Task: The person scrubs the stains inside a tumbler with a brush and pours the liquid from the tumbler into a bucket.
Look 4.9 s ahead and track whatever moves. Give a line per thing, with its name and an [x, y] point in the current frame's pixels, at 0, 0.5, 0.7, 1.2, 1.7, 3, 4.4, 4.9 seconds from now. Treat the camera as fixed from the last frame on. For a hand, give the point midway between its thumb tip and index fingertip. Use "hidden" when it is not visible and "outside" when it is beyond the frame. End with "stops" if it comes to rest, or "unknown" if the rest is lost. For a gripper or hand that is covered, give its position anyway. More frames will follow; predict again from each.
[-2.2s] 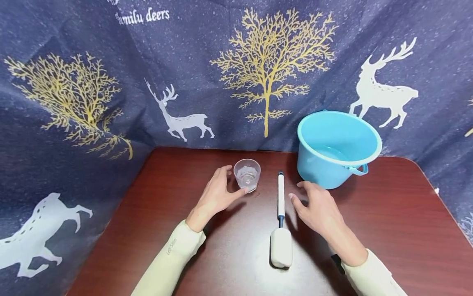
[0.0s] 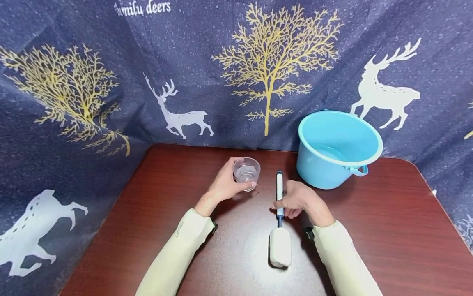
white sponge brush with blue and white handle: [280, 216] [279, 214] [280, 211] [281, 203] [280, 197] [282, 164] [268, 141] [263, 138]
right hand: [276, 209] [276, 207] [277, 201] [279, 192] [279, 185] [282, 156] [269, 136] [262, 131]

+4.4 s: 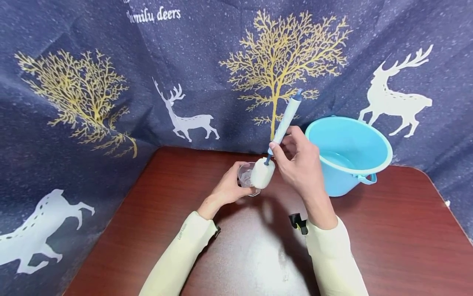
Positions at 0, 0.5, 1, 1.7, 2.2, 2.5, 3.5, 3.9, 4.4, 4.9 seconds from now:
white sponge brush with blue and white handle: [273, 146] [269, 143] [261, 145] [257, 147] [256, 148] [256, 149] [255, 151] stops
right hand: [275, 141] [268, 136] [260, 138] [256, 141] [254, 142] [253, 143] [253, 147] [253, 149] [252, 152] [253, 154]

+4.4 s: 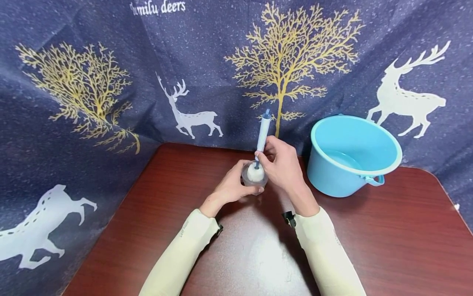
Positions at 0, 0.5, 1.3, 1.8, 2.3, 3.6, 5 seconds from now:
right hand: [257, 151] [257, 153] [255, 155] stops

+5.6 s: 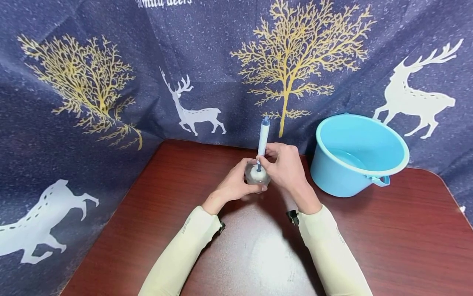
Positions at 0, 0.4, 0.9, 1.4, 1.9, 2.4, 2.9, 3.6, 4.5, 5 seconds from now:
white sponge brush with blue and white handle: [261, 155] [261, 155] [260, 156] [260, 155] [263, 152] [266, 148] [267, 143] stops
right hand: [257, 156] [257, 156] [257, 156] [257, 156] [260, 154] [263, 151] [264, 143] stops

